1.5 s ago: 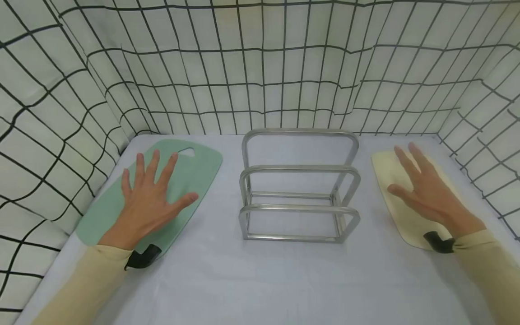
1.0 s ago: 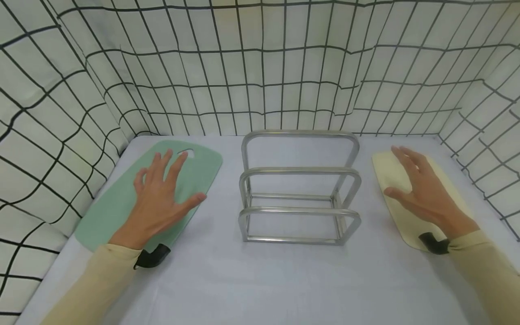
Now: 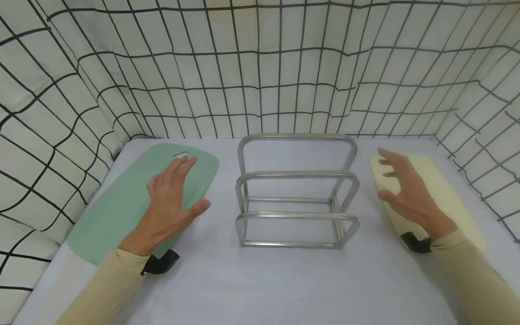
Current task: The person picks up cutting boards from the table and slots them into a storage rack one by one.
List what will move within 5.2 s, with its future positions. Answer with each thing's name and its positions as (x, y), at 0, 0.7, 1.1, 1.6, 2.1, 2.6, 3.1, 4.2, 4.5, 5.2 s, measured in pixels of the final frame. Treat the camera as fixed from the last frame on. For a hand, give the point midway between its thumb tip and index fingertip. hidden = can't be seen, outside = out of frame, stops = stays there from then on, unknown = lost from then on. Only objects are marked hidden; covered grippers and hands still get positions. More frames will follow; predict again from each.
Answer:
left hand: (194, 179) (200, 181) (205, 184) (214, 191) (218, 199) (222, 201) (228, 207) (233, 212) stops
right hand: (363, 168) (360, 171) (357, 174) (352, 185) (343, 196) (343, 200) (342, 202) (336, 214) stops

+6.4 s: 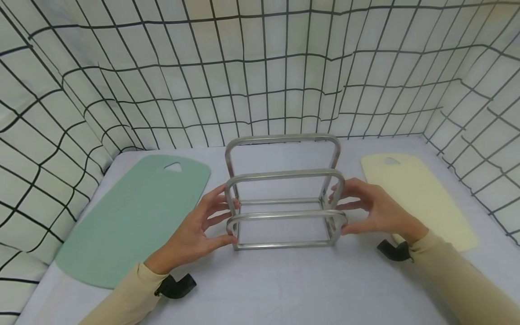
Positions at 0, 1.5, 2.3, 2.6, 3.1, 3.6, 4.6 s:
metal storage rack: (284, 192) (284, 183) (283, 180) (283, 178) (281, 174) (280, 171) (279, 166)
left hand: (225, 214) (226, 203) (226, 198) (225, 197) (225, 193) (225, 189) (224, 182)
right hand: (325, 211) (323, 201) (322, 196) (321, 194) (319, 190) (317, 186) (316, 179)

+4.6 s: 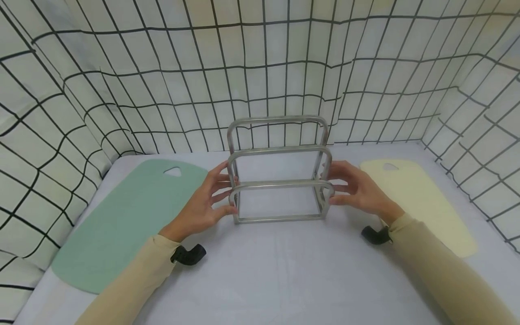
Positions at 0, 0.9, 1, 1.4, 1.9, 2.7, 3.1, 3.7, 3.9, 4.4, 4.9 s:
metal storage rack: (279, 171) (279, 168) (279, 168) (279, 167) (279, 164) (279, 162) (279, 160) (278, 158) stops
left hand: (225, 187) (226, 184) (226, 184) (226, 183) (226, 180) (227, 177) (227, 176) (226, 174) (226, 173) stops
right hand: (316, 184) (315, 180) (315, 180) (314, 179) (314, 177) (314, 174) (313, 171) (312, 169) (311, 168) (310, 165) (310, 164)

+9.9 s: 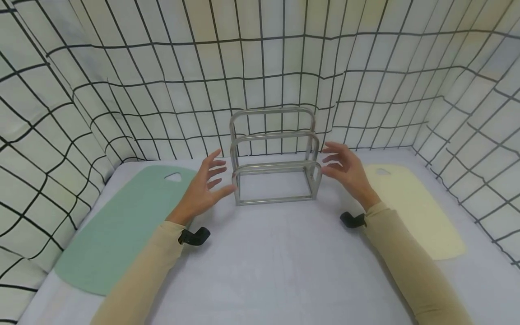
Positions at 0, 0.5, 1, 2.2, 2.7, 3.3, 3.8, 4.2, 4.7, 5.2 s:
left hand: (219, 169) (213, 167) (207, 169) (184, 175) (176, 176) (167, 177) (162, 177) (157, 177) (147, 178) (139, 180)
right hand: (313, 157) (320, 150) (323, 145) (286, 153) (266, 164) (249, 173) (230, 183) (215, 196) (202, 205) (197, 202)

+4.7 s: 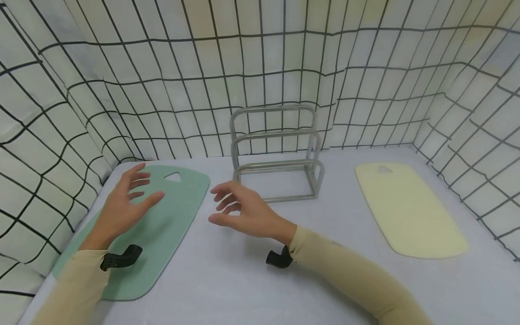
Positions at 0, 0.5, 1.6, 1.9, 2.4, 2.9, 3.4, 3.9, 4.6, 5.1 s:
left hand: (146, 179) (137, 181) (128, 186) (125, 189) (124, 189) (122, 190) stops
right hand: (202, 205) (197, 202) (193, 204) (190, 206) (188, 210) (185, 212) stops

